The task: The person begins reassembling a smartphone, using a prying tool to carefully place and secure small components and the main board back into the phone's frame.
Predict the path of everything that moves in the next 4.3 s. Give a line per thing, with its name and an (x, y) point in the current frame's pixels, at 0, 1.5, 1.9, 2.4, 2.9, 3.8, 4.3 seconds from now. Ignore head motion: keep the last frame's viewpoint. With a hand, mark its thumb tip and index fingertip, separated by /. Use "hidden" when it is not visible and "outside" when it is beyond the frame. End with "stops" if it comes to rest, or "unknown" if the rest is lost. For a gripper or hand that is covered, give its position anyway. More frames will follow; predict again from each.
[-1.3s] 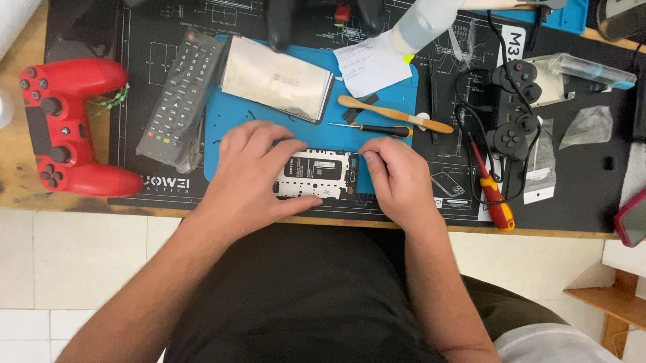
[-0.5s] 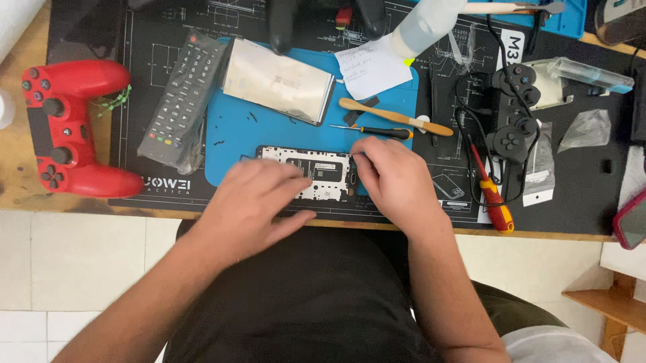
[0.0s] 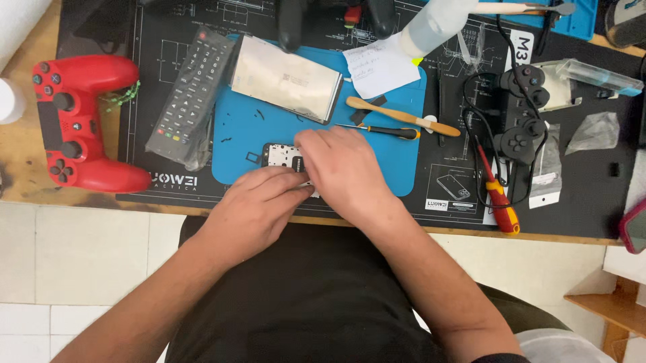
opened smartphone with exposed metal frame: (306, 171) (291, 165) (288, 164) (284, 163) (279, 163) (314, 188) (317, 184)
thin metal prying tool: hidden hidden hidden hidden hidden (322, 165) (340, 161)
left hand: (296, 201)/(307, 192) (299, 202)/(304, 196) (301, 202)/(306, 195) (302, 200)/(303, 197) (306, 200)/(304, 196) (284, 184)/(293, 174) (323, 224)/(315, 176)
right hand: (303, 151)/(303, 152) (286, 150)/(291, 150) (285, 146)/(294, 155) (282, 148)/(286, 152) (278, 148)/(281, 151) (332, 161)/(325, 164) (351, 162)/(342, 161)

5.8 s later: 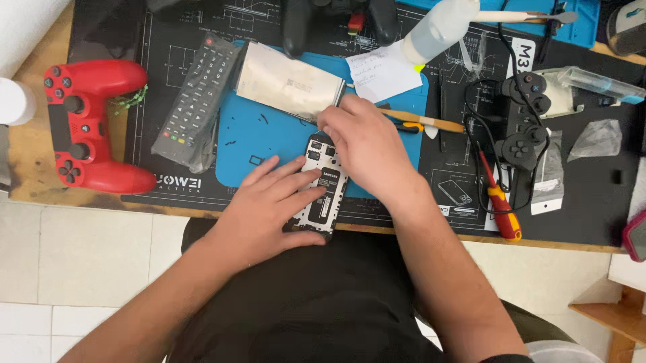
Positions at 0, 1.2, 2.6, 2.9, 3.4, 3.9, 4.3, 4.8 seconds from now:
opened smartphone with exposed metal frame: (319, 187) (307, 178) stops
thin metal prying tool: hidden (341, 133) (328, 138) hidden hidden hidden (332, 136) hidden
left hand: (324, 240)/(324, 191) (283, 219)/(310, 192) (303, 212)/(308, 193) stops
right hand: (329, 123)/(324, 128) (351, 131)/(347, 135) (335, 133)/(332, 138) (334, 138)/(335, 138) (333, 135)/(331, 133) (327, 137)/(328, 138) (338, 134)/(332, 129) (333, 134)/(328, 132)

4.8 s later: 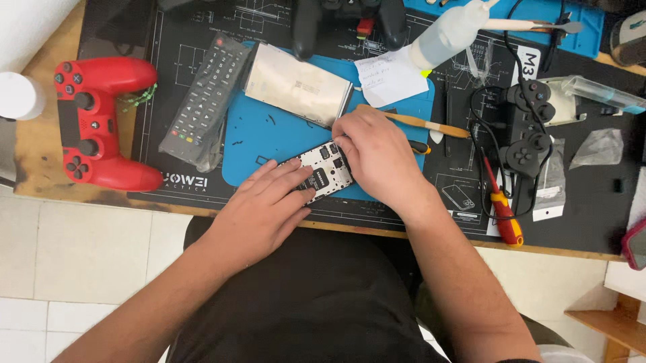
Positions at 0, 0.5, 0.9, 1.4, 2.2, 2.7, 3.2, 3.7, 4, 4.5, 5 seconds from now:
right hand: (340, 136)/(335, 134) (336, 138)/(333, 135) (340, 135)/(339, 134) (341, 127)/(340, 135) (348, 133)/(351, 134) (337, 132)/(339, 136) (333, 134)/(336, 136) (352, 131)/(351, 129) (355, 125)/(349, 130) (349, 128)/(345, 135) (359, 124)/(349, 132)

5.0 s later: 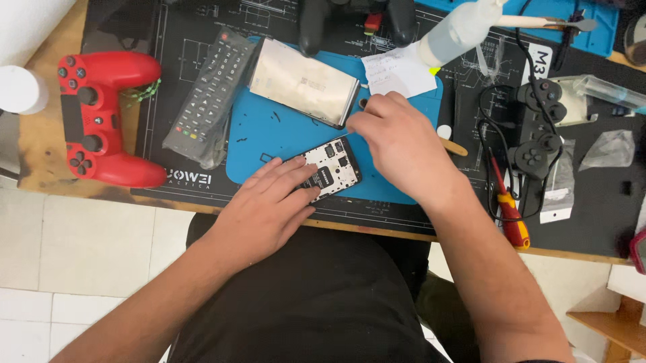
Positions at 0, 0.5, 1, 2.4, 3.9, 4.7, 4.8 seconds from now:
opened smartphone with exposed metal frame: (316, 178) (316, 179) (317, 179) (319, 179) (325, 190) stops
thin metal prying tool: (347, 134) (347, 134) (346, 134) (348, 135) (361, 126) stops
left hand: (312, 208)/(316, 192) (311, 209)/(316, 192) (312, 208)/(317, 193) (312, 209)/(317, 192) (334, 141)/(326, 145) (335, 146)/(330, 146) (333, 148)/(328, 146)
right hand: (365, 122)/(355, 130) (366, 122)/(359, 133) (360, 123)/(353, 134) (360, 126)/(355, 131) (372, 119)/(369, 124) stops

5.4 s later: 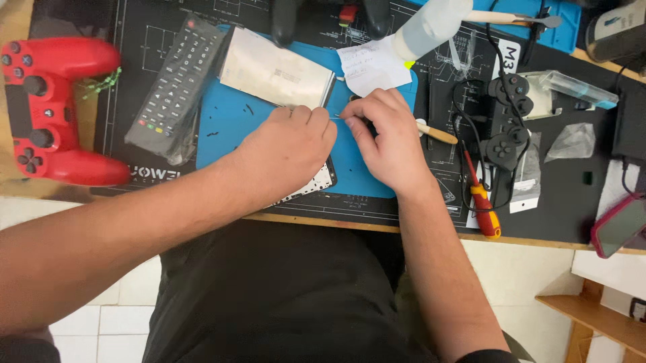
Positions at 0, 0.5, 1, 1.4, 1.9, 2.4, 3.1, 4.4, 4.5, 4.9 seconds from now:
opened smartphone with exposed metal frame: (302, 188) (302, 188) (302, 188) (284, 177) (288, 181) (288, 181) (295, 184) (292, 183) (290, 181) (277, 175)
thin metal prying tool: (337, 119) (340, 118) (321, 135) (320, 136) (318, 139) (318, 139) (331, 130) (333, 127) (333, 129) (326, 131)
left hand: (316, 141)/(307, 138) (316, 132)/(303, 131) (293, 136)/(278, 149) (307, 174)/(299, 141) (301, 161)/(297, 141) (302, 157)/(300, 141) (306, 139)/(302, 145) (307, 138)/(298, 134) (308, 136)/(298, 132) (284, 119)/(282, 122)
right hand: (349, 114)/(346, 118) (350, 112)/(345, 118) (340, 128)/(329, 131) (337, 131)/(329, 135) (334, 133)/(328, 139) (333, 124)/(324, 135) (345, 120)/(339, 125) (347, 121)/(340, 126) (346, 121)/(339, 126) (339, 125)/(334, 128)

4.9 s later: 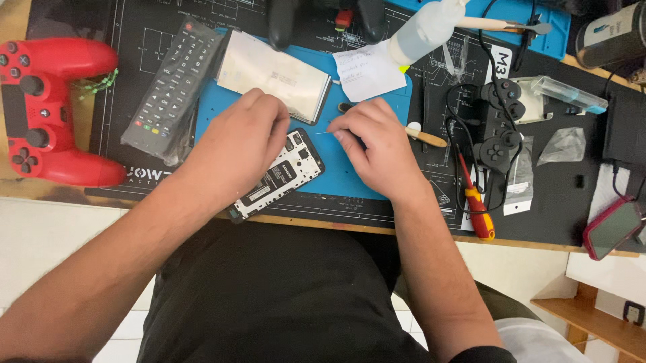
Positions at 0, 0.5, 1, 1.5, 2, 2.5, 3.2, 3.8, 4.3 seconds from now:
left hand: (281, 121)/(279, 124) (256, 134)/(255, 127) (294, 198)/(285, 146) (298, 197)/(292, 139) (296, 197)/(294, 140) (296, 196)/(292, 141) (296, 198)/(298, 135) (297, 195)/(299, 143) (295, 199)/(278, 138)
right hand: (336, 127)/(330, 130) (328, 128)/(321, 132) (336, 132)/(328, 136) (331, 133)/(326, 138) (327, 134)/(320, 135) (317, 129)/(318, 132) (328, 129)/(325, 128) (331, 132)/(320, 134) (330, 131)/(319, 134)

